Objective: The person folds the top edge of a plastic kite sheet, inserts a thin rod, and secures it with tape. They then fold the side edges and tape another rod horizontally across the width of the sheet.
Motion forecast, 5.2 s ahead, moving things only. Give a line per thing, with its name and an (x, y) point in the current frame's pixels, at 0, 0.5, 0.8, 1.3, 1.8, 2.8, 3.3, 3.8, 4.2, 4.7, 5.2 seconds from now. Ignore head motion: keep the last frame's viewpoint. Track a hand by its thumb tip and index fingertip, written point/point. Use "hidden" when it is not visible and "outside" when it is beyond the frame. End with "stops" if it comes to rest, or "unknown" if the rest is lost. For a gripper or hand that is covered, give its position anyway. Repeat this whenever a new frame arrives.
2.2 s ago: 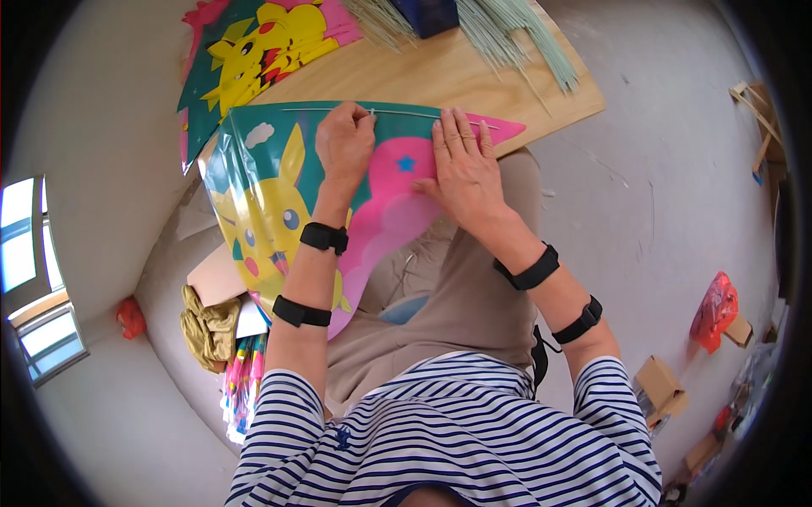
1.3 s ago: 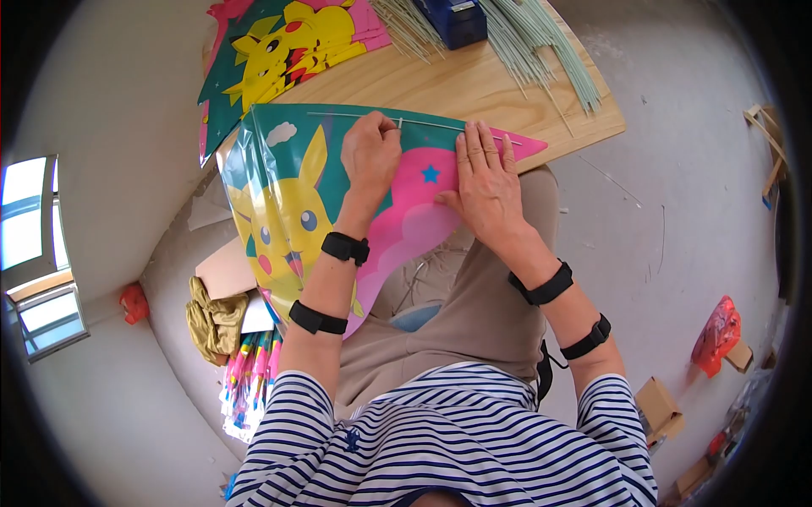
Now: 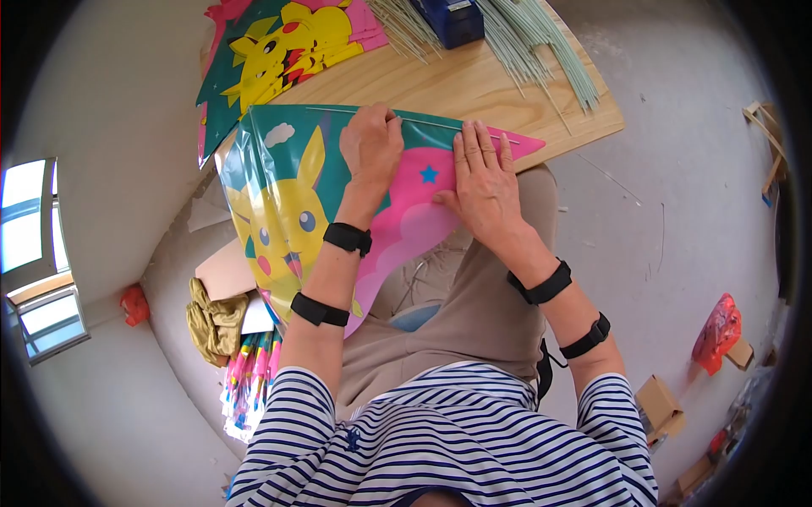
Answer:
left hand: (397, 119)/(390, 121) (394, 117)/(390, 116) (395, 116)/(393, 118) (395, 119)/(393, 119) (395, 118)/(393, 117) (392, 121)/(388, 121) (389, 128)/(386, 129) (389, 125)/(387, 126) (388, 126)/(386, 126) (379, 139)/(375, 140) (357, 173)/(352, 171)

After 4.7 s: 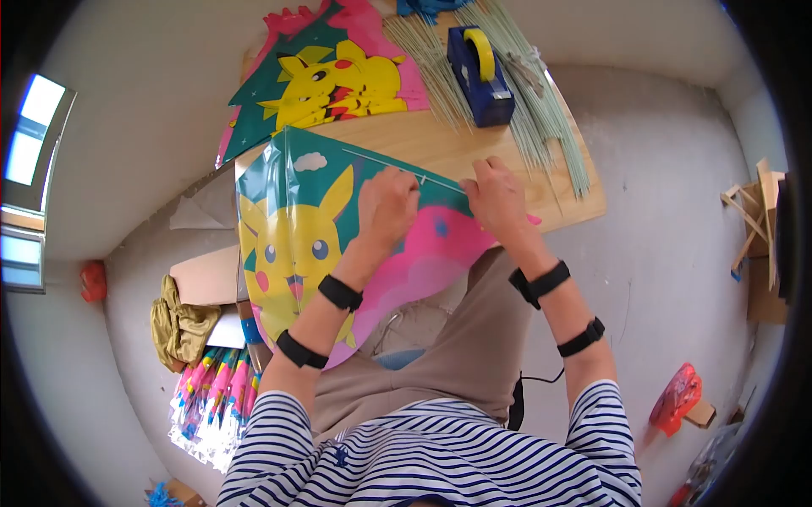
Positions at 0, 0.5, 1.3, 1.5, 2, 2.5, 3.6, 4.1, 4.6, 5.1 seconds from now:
thin rod with white connector: hidden hidden (391, 179) (393, 189) (382, 206) (355, 233) (523, 235) (540, 243) stops
long strip of clear tape: hidden hidden hidden hidden hidden (501, 97) (592, 250) (572, 275) (563, 275) (559, 242)
left hand: (415, 191)/(412, 191) (396, 216)/(392, 213) (387, 196)/(401, 168) (389, 206)/(398, 191) (373, 206)/(374, 207) (346, 229)/(347, 232) (518, 232)/(520, 232) (536, 234)/(539, 234) (541, 238)/(542, 240) (543, 238)/(544, 240)
right hand: (466, 186)/(475, 173) (447, 120)/(452, 119) (486, 288)/(488, 299) (491, 299)/(492, 310) (480, 306)/(478, 314) (502, 85)/(505, 84) (619, 367)/(613, 372) (594, 372)/(593, 370) (584, 372)/(586, 360) (578, 374)/(579, 361)

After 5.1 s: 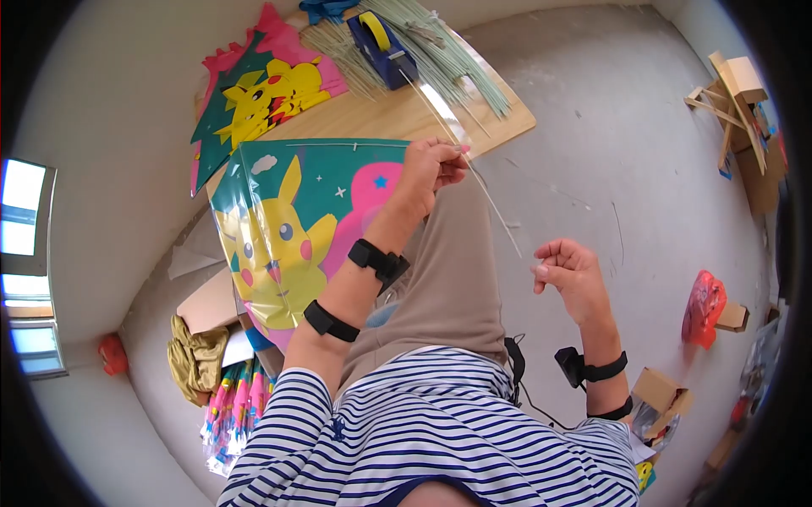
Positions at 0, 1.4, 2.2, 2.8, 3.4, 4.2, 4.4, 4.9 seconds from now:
thin rod with white connector: (466, 157) (383, 88) stops
long strip of clear tape: (467, 146) (461, 130) (465, 140) (465, 146) (465, 138) (473, 147) (480, 133) (410, 122)
left hand: (455, 150)/(458, 152) (373, 34)/(378, 22) (387, 38)/(381, 25) (379, 38)/(376, 29) (397, 60)/(397, 64) (407, 69)/(405, 71) (413, 56)/(408, 55) (290, 40)/(284, 36)
right hand: (542, 269)/(539, 257) (538, 261)/(540, 252) (539, 255)/(538, 247) (539, 251)/(538, 247) (535, 250)/(535, 247) (537, 253)/(537, 249) (545, 254)/(547, 252) (518, 238)/(522, 233)

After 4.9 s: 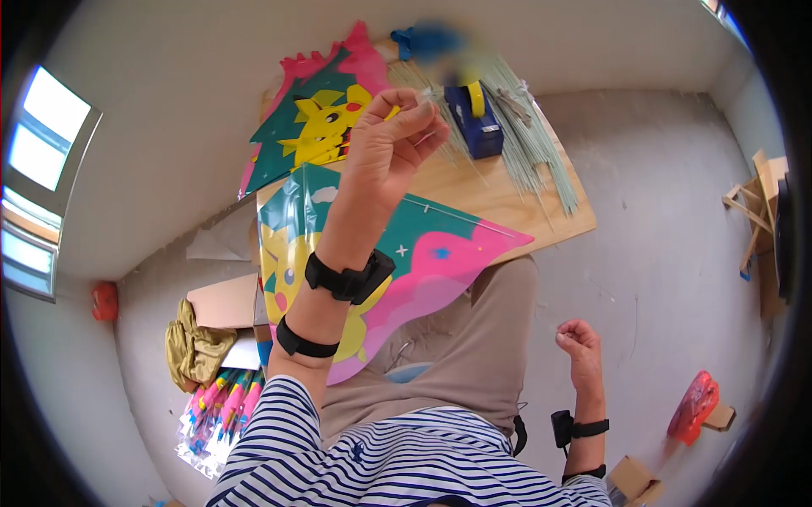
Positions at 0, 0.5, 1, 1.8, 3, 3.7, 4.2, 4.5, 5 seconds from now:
long strip of clear tape: (507, 222) (421, 241) (401, 215) (420, 204) stops
left hand: (422, 103)/(415, 95) (266, 166)/(260, 163) (270, 175)/(265, 173) (319, 171)/(313, 170) (322, 171)/(317, 170) (331, 169)/(326, 170) stops
right hand: (559, 337)/(563, 333) (544, 317)/(546, 311) (525, 256)/(526, 254) (522, 238)/(529, 239) (516, 234)/(523, 235) stops

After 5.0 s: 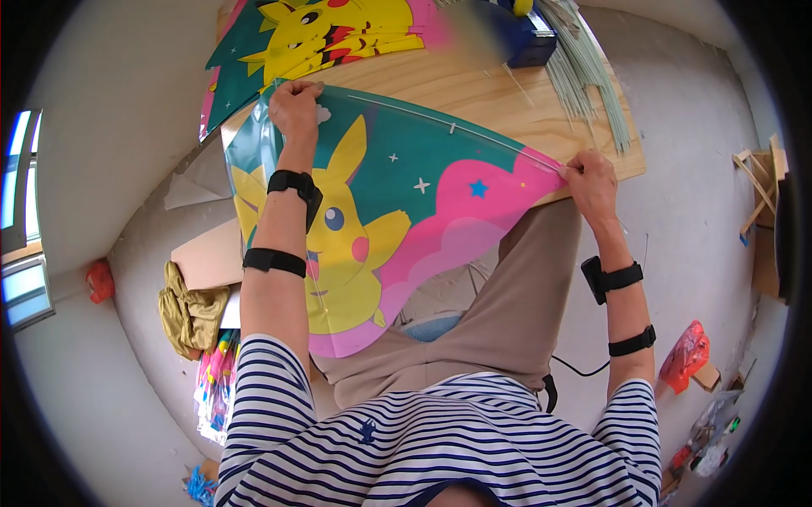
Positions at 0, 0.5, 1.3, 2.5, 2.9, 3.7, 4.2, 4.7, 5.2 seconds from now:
long strip of clear tape: (447, 122) (448, 122) (448, 124) (452, 122) (452, 121) (428, 109) (442, 115) (451, 123) (451, 122)
left hand: (320, 86)/(312, 89) (321, 87)/(313, 89) (321, 89)/(308, 91) (356, 128)/(336, 95) (355, 128)/(336, 95) (356, 129)/(335, 94) (389, 114)/(376, 103) (407, 117)/(392, 112) (428, 133)/(419, 130)
right hand: (563, 170)/(571, 172) (563, 170)/(572, 172) (564, 170)/(572, 171) (578, 173)/(582, 172) (535, 139)/(537, 138) (446, 111)/(444, 110) (465, 121)/(462, 122) (559, 166)/(559, 165) (581, 99)/(578, 98)

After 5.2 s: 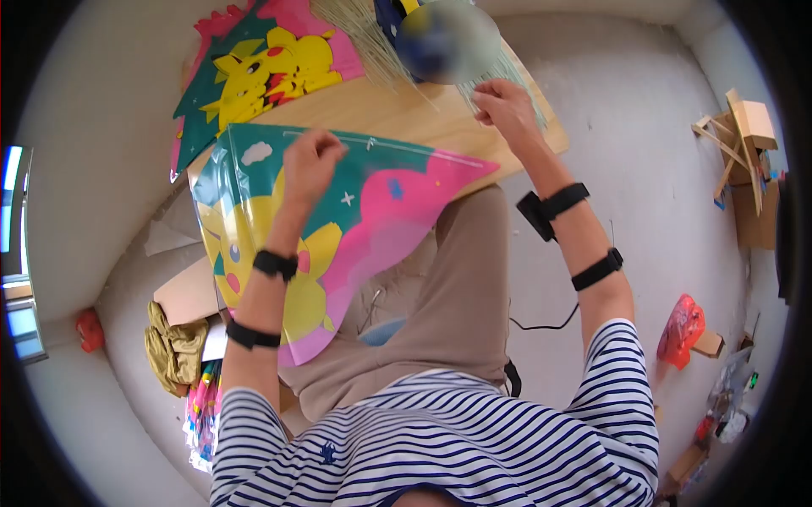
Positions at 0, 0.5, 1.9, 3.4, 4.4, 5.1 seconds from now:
short piece of clear tape: hidden hidden (440, 65) (377, 140) stops
left hand: (342, 151)/(335, 150) (361, 269)/(357, 264) (351, 279)/(347, 272) (388, 211)/(380, 186) (389, 208)/(381, 181) (390, 209)/(381, 177)
right hand: (473, 93)/(475, 93) (432, 32)/(435, 36) (444, 64)/(445, 65) (387, 140)/(384, 135) (384, 121)/(386, 116) (393, 135)/(391, 134)

